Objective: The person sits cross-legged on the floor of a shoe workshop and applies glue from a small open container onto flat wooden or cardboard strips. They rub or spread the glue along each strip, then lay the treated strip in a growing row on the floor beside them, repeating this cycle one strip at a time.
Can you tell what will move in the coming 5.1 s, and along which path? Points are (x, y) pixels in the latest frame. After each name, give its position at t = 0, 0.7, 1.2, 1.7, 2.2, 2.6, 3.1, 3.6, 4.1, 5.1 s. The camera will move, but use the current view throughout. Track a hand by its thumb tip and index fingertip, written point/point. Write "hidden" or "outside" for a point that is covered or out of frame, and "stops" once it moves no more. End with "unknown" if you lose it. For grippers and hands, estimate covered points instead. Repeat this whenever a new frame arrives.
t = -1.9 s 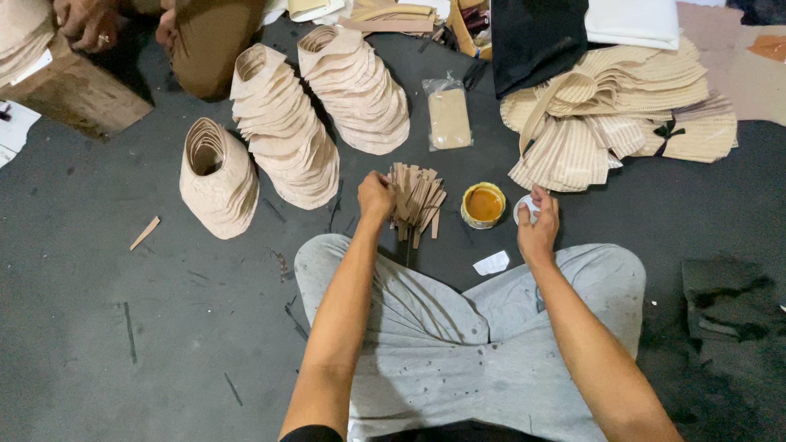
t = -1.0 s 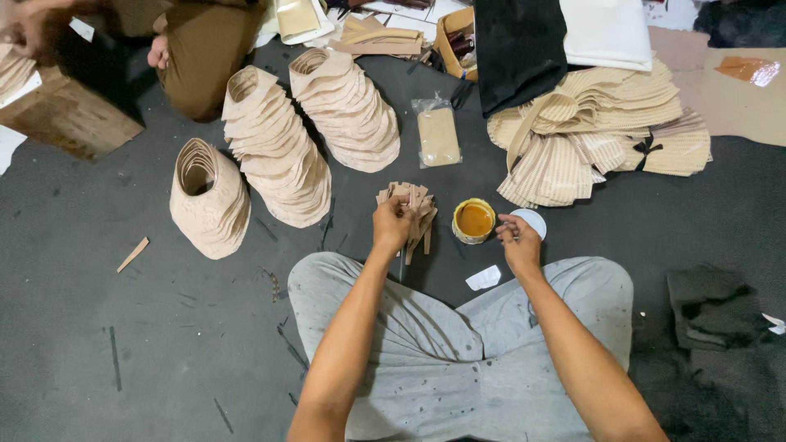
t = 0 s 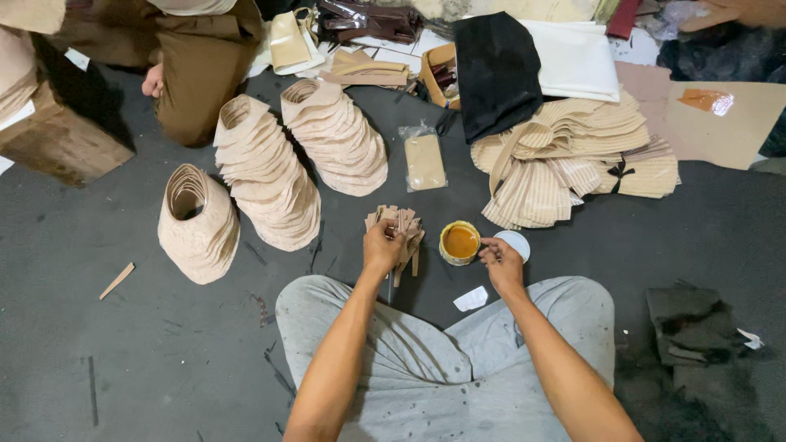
tan tapered strip: hidden (419, 226) (475, 228) (472, 230) (481, 242) (487, 251) (475, 248) (483, 247) (481, 254) (493, 270)
left hand: (403, 233)/(398, 221) (416, 223)/(416, 214) (472, 243)/(470, 212) (469, 245)/(466, 215) (478, 261)/(479, 225) (484, 270)/(484, 229) (462, 240)/(462, 234) (455, 257)/(462, 258) (450, 231)/(469, 230) (484, 283)/(483, 261)
right hand: (484, 243)/(478, 233) (483, 244)/(478, 235) (484, 245)/(480, 236) (502, 236)/(496, 224) (507, 294)/(522, 247) (543, 290)/(547, 203) (498, 268)/(501, 226) (520, 237)/(524, 208) (508, 287)/(503, 277) (497, 257)/(512, 222)

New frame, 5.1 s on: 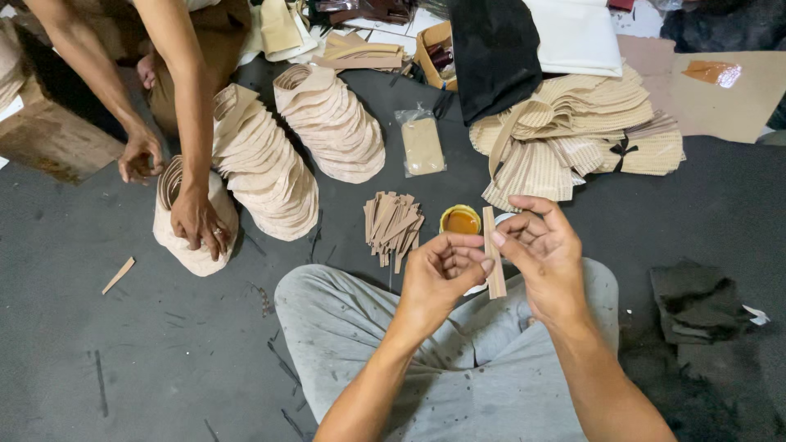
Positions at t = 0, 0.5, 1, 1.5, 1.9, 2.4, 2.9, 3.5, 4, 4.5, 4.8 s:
tan tapered strip: (494, 253) (466, 240) (429, 228) (431, 233) (449, 237) (454, 236) (462, 241) (469, 248) (464, 244) (458, 240) (459, 239)
left hand: (485, 266)/(483, 244) (459, 257)/(461, 235) (425, 247)/(423, 224) (428, 252)/(423, 221) (446, 258)/(441, 221) (454, 262)/(449, 218) (460, 267)/(453, 216) (467, 273)/(460, 221) (464, 271)/(458, 223) (458, 266)/(454, 223) (450, 258)/(453, 221)
right hand: (497, 239)/(512, 203) (491, 221)/(496, 191) (458, 257)/(467, 228) (464, 258)/(469, 228) (466, 257)/(471, 232) (472, 258)/(474, 238) (548, 209)/(492, 202) (537, 214)/(462, 213) (531, 249)/(469, 234) (525, 252)/(467, 243) (522, 259)/(464, 249)

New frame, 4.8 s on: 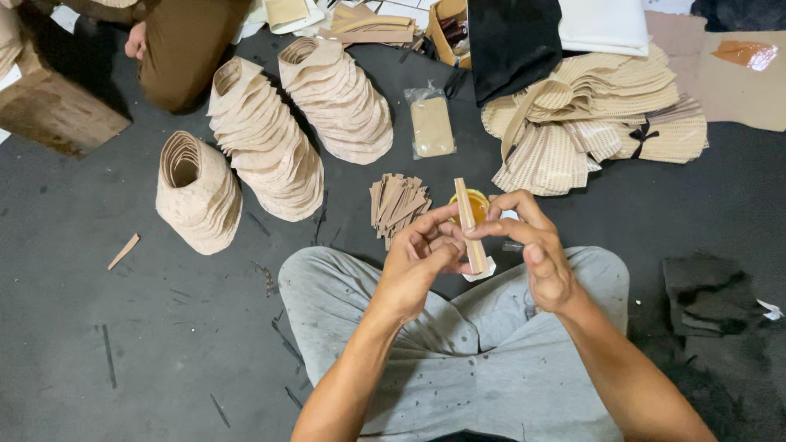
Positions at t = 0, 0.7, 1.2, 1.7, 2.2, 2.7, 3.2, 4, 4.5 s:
tan tapered strip: (469, 226) (465, 221) (459, 220) (481, 262) (264, 225) (265, 239) stops
left hand: (459, 245)/(464, 207) (452, 237)/(457, 206) (451, 235)/(454, 201) (471, 268)/(477, 221) (266, 229)/(259, 225) (267, 244)/(267, 241) (283, 209)/(282, 203) (417, 207)/(409, 196) (432, 201)/(432, 200)
right hand: (536, 249)/(474, 236) (534, 287)/(478, 268) (540, 275)/(477, 252) (537, 238)/(480, 202) (539, 190)/(515, 161) (533, 174)/(513, 147) (496, 203)/(503, 168) (462, 241)/(470, 217) (473, 234)/(485, 215)

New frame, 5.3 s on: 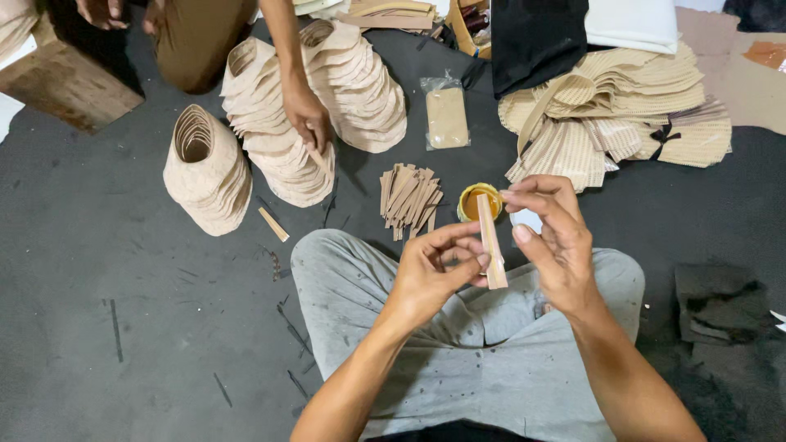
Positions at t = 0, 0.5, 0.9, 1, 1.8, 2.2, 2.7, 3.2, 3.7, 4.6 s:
tan tapered strip: (491, 242) (494, 246) (481, 239) (481, 239) (474, 232) (484, 243) (476, 235) (467, 230) (327, 183) (266, 229)
left hand: (482, 262)/(484, 225) (485, 267)/(484, 213) (468, 252)/(471, 210) (467, 251)/(470, 210) (462, 246)/(467, 210) (468, 254)/(475, 218) (463, 247)/(470, 214) (456, 237)/(461, 208) (326, 200)/(319, 183) (260, 236)/(259, 227)
right hand: (522, 229)/(507, 196) (547, 260)/(496, 223) (528, 302)/(491, 258) (528, 308)/(491, 261) (558, 324)/(498, 270) (518, 291)/(484, 233) (503, 317)/(486, 271) (500, 310)/(489, 270) (513, 286)/(501, 250) (557, 237)/(562, 208)

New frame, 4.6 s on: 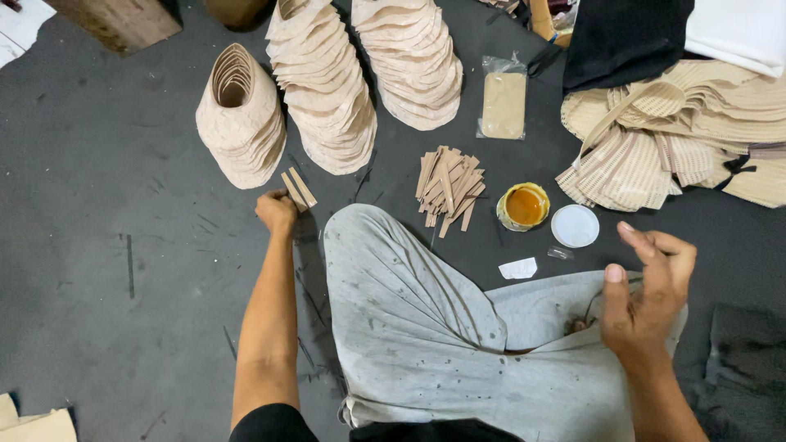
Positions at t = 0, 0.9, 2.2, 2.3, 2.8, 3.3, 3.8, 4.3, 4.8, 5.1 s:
tan tapered strip: hidden hidden (551, 272) (552, 273) (545, 265) (555, 269) (556, 264) (543, 258) (537, 243) (532, 234)
left hand: (281, 195)/(282, 186) (461, 192)/(449, 180) (533, 277)/(539, 226) (530, 282)/(534, 224) (528, 271)/(530, 247) (535, 279)/(543, 230) (529, 276)/(539, 223) (518, 257)/(527, 220) (515, 243)/(521, 204) (511, 233)/(515, 197)
right hand: (612, 263)/(625, 233) (538, 233)/(518, 208) (682, 279)/(574, 225) (692, 286)/(575, 228) (677, 289)/(577, 229) (668, 295)/(557, 240) (636, 307)/(548, 248) (586, 346)/(537, 288) (597, 342)/(547, 275) (563, 348)/(539, 279)

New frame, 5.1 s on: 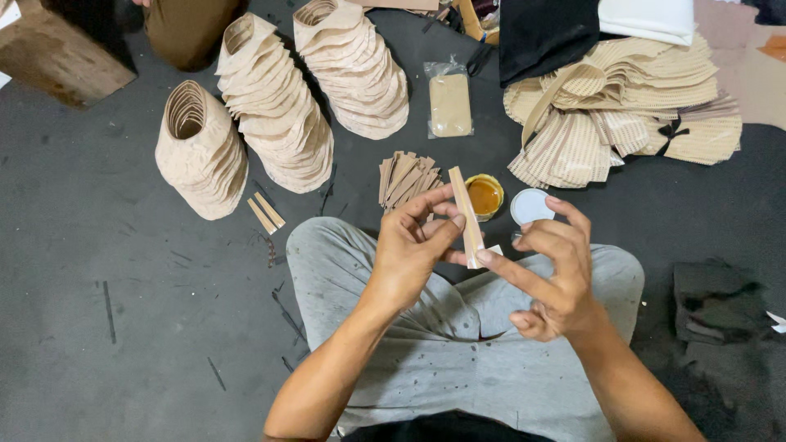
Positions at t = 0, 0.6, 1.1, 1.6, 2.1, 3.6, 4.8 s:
tan tapered strip: (467, 217) (248, 203) (253, 224) stops
tan tapered strip: hidden hidden hidden hidden hidden (451, 222) (485, 241)
left hand: (458, 220)/(459, 187) (249, 204)/(240, 191) (249, 223)/(247, 216) (241, 216)/(231, 204) (409, 176)/(411, 177) (443, 222)/(444, 202) (475, 243)/(478, 209)
right hand: (512, 319)/(486, 259) (533, 248)/(527, 214) (542, 240)/(551, 204) (545, 241)/(558, 197) (506, 216)/(515, 181) (513, 218)/(500, 208) (548, 255)/(500, 206)

